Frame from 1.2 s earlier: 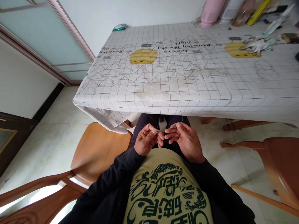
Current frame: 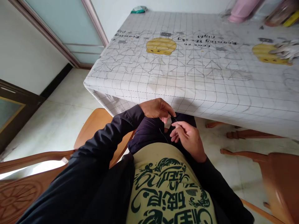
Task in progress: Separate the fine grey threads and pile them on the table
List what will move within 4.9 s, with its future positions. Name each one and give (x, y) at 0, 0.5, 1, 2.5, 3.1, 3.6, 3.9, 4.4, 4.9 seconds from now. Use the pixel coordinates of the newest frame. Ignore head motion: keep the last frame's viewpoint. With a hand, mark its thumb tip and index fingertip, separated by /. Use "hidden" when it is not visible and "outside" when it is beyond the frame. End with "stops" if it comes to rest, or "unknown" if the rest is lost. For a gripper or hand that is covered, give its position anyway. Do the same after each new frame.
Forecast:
fine grey thread: (168, 128) (173, 126) (177, 126) (178, 121) (175, 124) (177, 122) (177, 124) (179, 122) (175, 123)
left hand: (172, 119)/(175, 117) (172, 121)/(179, 124) (175, 125)/(180, 130) (177, 118)/(178, 118) (173, 118)/(173, 123) (171, 118)/(173, 118) (172, 123)/(174, 121) (174, 119)/(175, 120) (169, 119)/(171, 122)
right hand: (175, 124)/(171, 127) (178, 120)/(175, 125) (181, 116)/(178, 124) (183, 118)/(180, 124) (181, 121)/(174, 128) (186, 121)/(179, 127) (185, 122)/(179, 129) (186, 124)/(179, 132) (179, 127)/(173, 135)

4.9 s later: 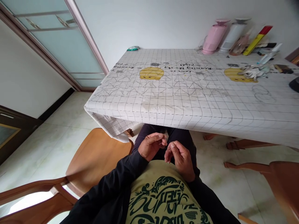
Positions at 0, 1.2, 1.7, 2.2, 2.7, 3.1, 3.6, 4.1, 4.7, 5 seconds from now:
fine grey thread: (168, 139) (172, 137) (171, 137) (170, 139) (169, 139) (170, 141) (168, 139) (168, 138) (165, 134) (160, 134)
left hand: (162, 136)/(165, 138) (166, 139)/(166, 137) (166, 140)/(165, 140) (164, 141)/(163, 142) (161, 142)/(160, 142) (162, 144)/(161, 144) (161, 141)/(159, 142) (159, 140)/(158, 143) (155, 138)/(156, 143) (150, 136)/(151, 142)
right hand: (172, 142)/(168, 151) (181, 140)/(175, 146) (180, 139)/(176, 142) (178, 140)/(177, 146) (177, 142)/(179, 151) (177, 142)/(179, 151) (176, 141)/(178, 150) (177, 140)/(178, 149) (174, 138)/(175, 148) (169, 139)/(173, 149)

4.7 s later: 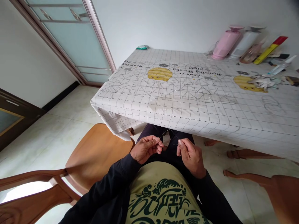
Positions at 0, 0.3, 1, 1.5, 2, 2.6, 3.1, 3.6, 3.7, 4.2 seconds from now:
fine grey thread: (170, 137) (165, 136) (132, 116) (125, 100) (125, 101) hidden hidden hidden hidden hidden
left hand: (160, 139)/(160, 145) (156, 137)/(155, 143) (119, 120)/(125, 124) (131, 132)/(133, 138) (139, 139)/(139, 143) (161, 150)/(158, 154) (164, 154)/(160, 157) stops
right hand: (179, 141)/(179, 151) (174, 142)/(177, 152) (136, 109)/(142, 117) (128, 96)/(129, 100) (128, 96)/(130, 100) (231, 116)/(228, 119) (280, 117)/(269, 117) (280, 121)/(274, 121) (278, 121)/(274, 118) (280, 124)/(273, 124)

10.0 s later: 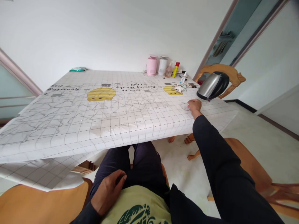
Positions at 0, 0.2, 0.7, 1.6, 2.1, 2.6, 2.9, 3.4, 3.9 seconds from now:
left hand: (126, 174)/(127, 179) (146, 148)/(148, 148) (189, 119)/(187, 109) (189, 121)/(187, 112) (189, 121)/(187, 112) (189, 121)/(187, 112) (189, 121)/(187, 112) (188, 122)/(188, 115) (189, 117)/(184, 113)
right hand: (187, 102)/(187, 101) (188, 103)/(189, 102) (187, 109)/(189, 108) (185, 98)/(186, 102) (191, 95)/(192, 98) (187, 95)/(191, 97) (187, 92)/(190, 99) (184, 96)/(183, 101) (188, 101)/(186, 105)

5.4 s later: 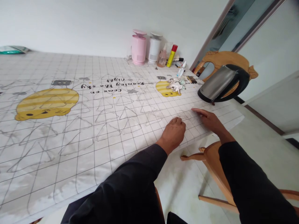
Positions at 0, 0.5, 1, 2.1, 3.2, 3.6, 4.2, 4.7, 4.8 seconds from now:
fine grey thread: hidden (186, 117) (191, 121) (109, 223) outside outside outside outside outside
left hand: (179, 128)/(182, 128) (181, 124)/(183, 126) (178, 127)/(182, 128) outside outside outside outside outside outside
right hand: (198, 116)/(192, 111) (188, 121)/(187, 118) (208, 124)/(206, 127) outside outside outside outside outside outside

